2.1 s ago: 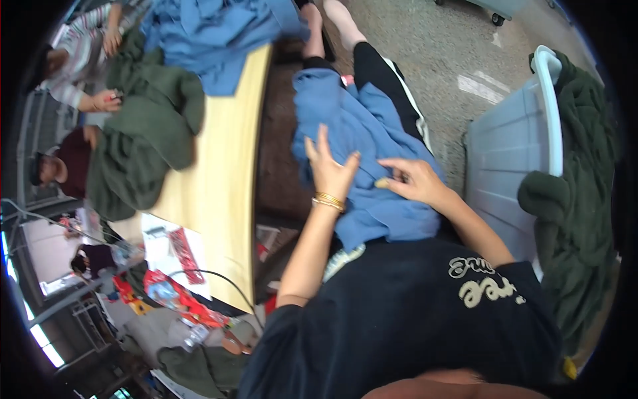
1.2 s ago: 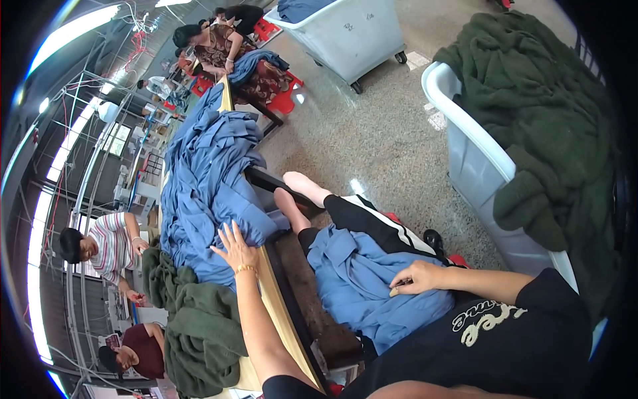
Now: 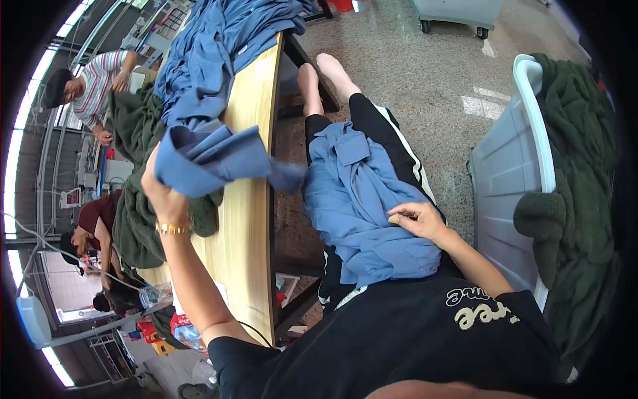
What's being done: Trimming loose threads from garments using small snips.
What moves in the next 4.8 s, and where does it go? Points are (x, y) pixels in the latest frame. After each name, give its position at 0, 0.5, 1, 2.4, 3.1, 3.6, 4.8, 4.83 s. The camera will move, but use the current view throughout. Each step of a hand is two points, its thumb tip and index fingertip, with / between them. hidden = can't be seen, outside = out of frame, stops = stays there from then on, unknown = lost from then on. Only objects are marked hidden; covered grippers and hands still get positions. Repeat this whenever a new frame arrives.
small black thread snips: (407, 215) (476, 140) (415, 189) (423, 219) (423, 196) (392, 164) (457, 213) (462, 201)
blue garment: (209, 150) (349, 194) (370, 217) (369, 228) (370, 221) (363, 230) (388, 243) (392, 243)
left hand: (187, 164)/(177, 146) (471, 251)/(478, 240) (354, 200)/(349, 189) (306, 173)/(308, 169) (319, 193)/(312, 189) (389, 277)/(395, 257) (370, 221)/(373, 215) (377, 222)/(380, 215)
right hand: (399, 219)/(392, 213) (461, 144)/(452, 139) (407, 199)/(402, 176) (408, 228)/(398, 214) (406, 199)/(402, 194) (382, 174)/(375, 166) (432, 229)/(432, 220) (437, 220)/(438, 210)

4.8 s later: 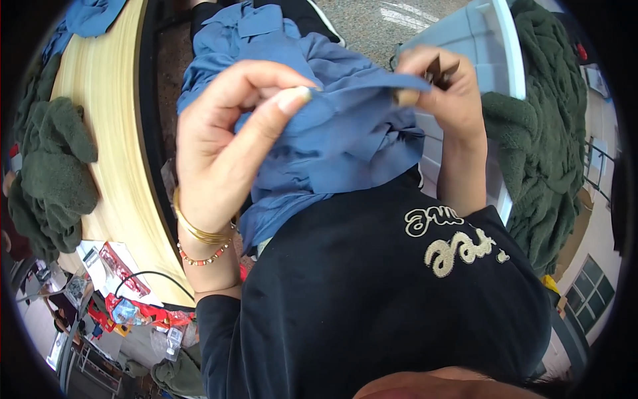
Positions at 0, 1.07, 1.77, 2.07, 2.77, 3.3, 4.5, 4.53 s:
small black thread snips: (439, 74) (348, 78) (353, 78) (374, 61) (354, 44) (460, 31) (361, 68) (362, 67)
blue garment: (334, 130) (336, 125) (341, 123) (327, 107) (323, 112) (378, 97) (348, 117) (348, 117)
left hand: (298, 99)/(303, 86) (316, 69)/(321, 32) (323, 68)/(328, 32) (262, 57)/(261, 35) (309, 60)/(305, 34) (330, 81)/(333, 67) (309, 70)/(314, 55) (310, 70)/(314, 55)
right hand: (397, 97)/(397, 84) (361, 88)/(342, 62) (366, 85)/(348, 63) (375, 67)/(361, 47) (348, 56)/(331, 34) (434, 44)/(418, 12) (372, 81)/(352, 46) (372, 81)/(351, 44)

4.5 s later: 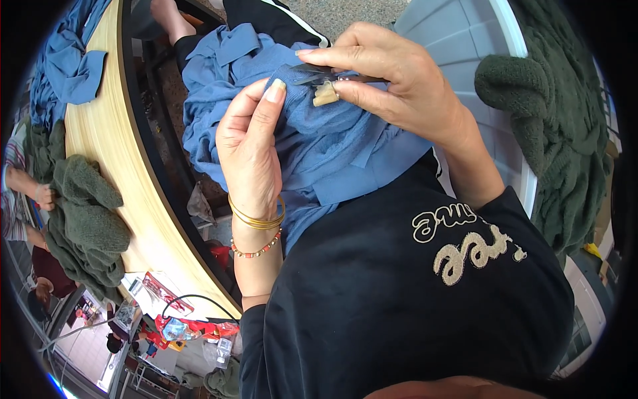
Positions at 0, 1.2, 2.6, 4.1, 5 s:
small black thread snips: (324, 74) (332, 82) (329, 61) outside (368, 68)
blue garment: (324, 130) (326, 136) (314, 125) (295, 152) (286, 133)
right hand: (342, 84)/(303, 55) (346, 90)/(313, 73) (342, 71)/(307, 48) outside (361, 57)/(347, 42)

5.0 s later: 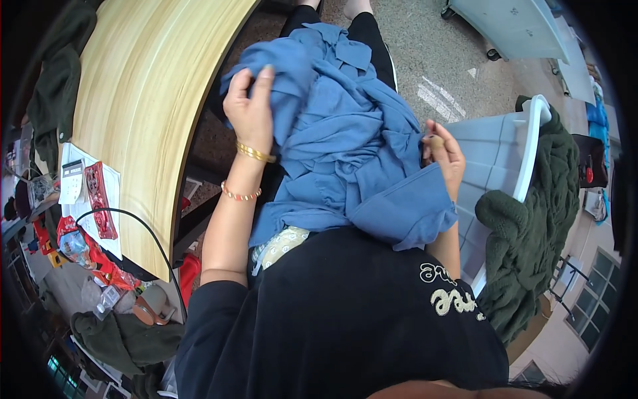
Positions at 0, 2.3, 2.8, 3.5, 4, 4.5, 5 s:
small black thread snips: (430, 148) (462, 143) (464, 116) (435, 116) (433, 121) (431, 123) (437, 120)
blue garment: (344, 145) (382, 161) (425, 160) (408, 162) (405, 165) stops
left hand: (268, 72)/(266, 81) (357, 56)/(343, 51) (417, 79)/(422, 76) (423, 94)/(429, 76) (423, 97)/(433, 77) (426, 103)/(438, 83) (425, 99)/(432, 81)
right hand: (433, 138)/(429, 122) (451, 146)/(453, 123) (460, 128)/(467, 99) (436, 129)/(443, 101) (435, 132)/(438, 107) stops

